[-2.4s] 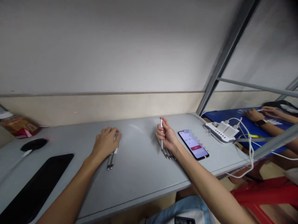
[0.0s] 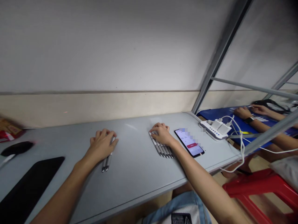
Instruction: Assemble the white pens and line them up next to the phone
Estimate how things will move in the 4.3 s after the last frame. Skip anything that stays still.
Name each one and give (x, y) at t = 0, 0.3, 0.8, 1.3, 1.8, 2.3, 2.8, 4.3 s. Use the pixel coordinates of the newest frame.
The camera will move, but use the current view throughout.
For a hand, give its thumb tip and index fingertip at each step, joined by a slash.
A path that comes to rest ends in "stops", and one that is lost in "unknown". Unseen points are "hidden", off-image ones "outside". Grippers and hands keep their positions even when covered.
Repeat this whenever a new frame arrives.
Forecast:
white pen with grey grip: (109, 157) (109, 157) (115, 151) (136, 139) (137, 137) (138, 136) (138, 138) (138, 136)
left hand: (118, 139)/(116, 138) (117, 138)/(114, 137) (124, 143)/(116, 149) (136, 143)/(136, 141) (132, 139)/(133, 141) (128, 141)/(130, 145) (132, 140)/(132, 144) (130, 140)/(134, 138)
right hand: (152, 135)/(150, 133) (154, 130)/(152, 127) (157, 125)/(155, 125) (146, 135)/(146, 138) (147, 132)/(150, 142) (145, 137)/(143, 133) (147, 137)/(146, 139) (154, 134)/(150, 133)

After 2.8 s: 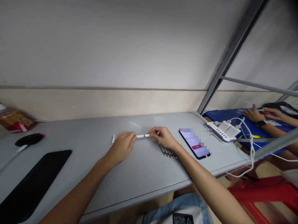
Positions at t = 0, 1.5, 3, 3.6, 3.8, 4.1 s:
left hand: (136, 138)/(136, 141) (134, 137)/(138, 135) (137, 138)/(138, 140) (137, 139)/(139, 141) (138, 139)/(139, 141) (135, 139)/(136, 142)
right hand: (151, 135)/(150, 137) (159, 132)/(154, 131) (150, 137)/(150, 136) (150, 141)/(149, 136) (151, 134)/(152, 142) (150, 139)/(150, 140)

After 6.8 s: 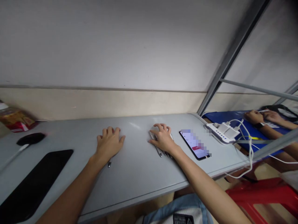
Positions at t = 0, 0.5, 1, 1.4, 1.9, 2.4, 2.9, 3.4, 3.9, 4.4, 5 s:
white pen with grey grip: (110, 161) (110, 161) (116, 148) (141, 142) (143, 134) (141, 136) (142, 135) stops
left hand: (123, 136)/(119, 133) (122, 137)/(117, 134) (121, 139)/(122, 137) (144, 143)/(144, 142) (137, 137)/(138, 137) (131, 137)/(133, 143) (135, 137)/(135, 141) (137, 137)/(136, 139) (136, 138)/(137, 140) (136, 137)/(139, 138) (135, 138)/(139, 136)
right hand: (149, 141)/(150, 134) (152, 140)/(152, 134) (156, 131)/(155, 127) (145, 141)/(144, 141) (153, 129)/(152, 139) (151, 133)/(150, 140) (150, 136)/(149, 131) (152, 133)/(150, 134) (151, 134)/(149, 136) (156, 134)/(152, 134) (158, 133)/(154, 132)

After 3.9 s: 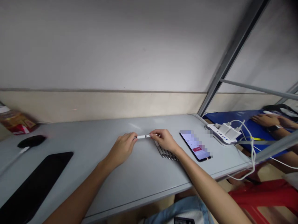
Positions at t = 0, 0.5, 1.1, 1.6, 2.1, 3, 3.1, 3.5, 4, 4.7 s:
right hand: (151, 136)/(149, 137) (156, 136)/(153, 135) (158, 134)/(155, 134) (153, 136)/(149, 134) (153, 133)/(149, 136) (154, 133)/(154, 142) (152, 139)/(151, 136) (152, 135)/(152, 141) (152, 138)/(151, 138) (151, 133)/(150, 134)

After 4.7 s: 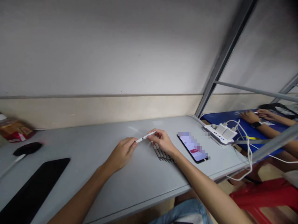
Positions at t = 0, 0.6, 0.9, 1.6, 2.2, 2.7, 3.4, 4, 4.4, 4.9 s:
white pen with grey grip: (142, 139) (163, 134) (163, 134) (163, 134) (164, 135) (164, 135) (151, 143) (152, 148) (153, 147) (151, 145)
bunch of white pens: (165, 152) (165, 152) (165, 152) (165, 152) (165, 152) (165, 152) (165, 152) (165, 152) (165, 152) (159, 148)
left hand: (136, 144)/(139, 145) (136, 144)/(138, 145) (125, 138)/(124, 139) (117, 139)/(117, 140) (121, 141)/(121, 141) stops
right hand: (148, 136)/(148, 137) (163, 124)/(162, 119) (163, 123)/(162, 118) (163, 123)/(162, 119) (163, 123)/(163, 120) (163, 123)/(163, 120) (149, 133)/(147, 131) (147, 139)/(146, 137) (147, 139)/(146, 135) (150, 147)/(159, 132)

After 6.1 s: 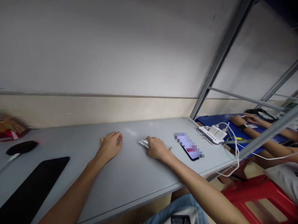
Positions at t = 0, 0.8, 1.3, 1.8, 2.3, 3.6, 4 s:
bunch of white pens: (153, 146) (145, 132) (144, 135) stops
left hand: (121, 139)/(122, 140) (139, 147)/(137, 142) (142, 150)/(141, 141) (142, 151)/(141, 143) (141, 151)/(142, 143) (144, 152)/(144, 142) (143, 152)/(143, 145)
right hand: (152, 151)/(148, 144) (139, 133)/(142, 126) (137, 137)/(141, 127) (137, 137)/(139, 128) (135, 138)/(138, 132) (137, 139)/(136, 134) (139, 139)/(140, 136)

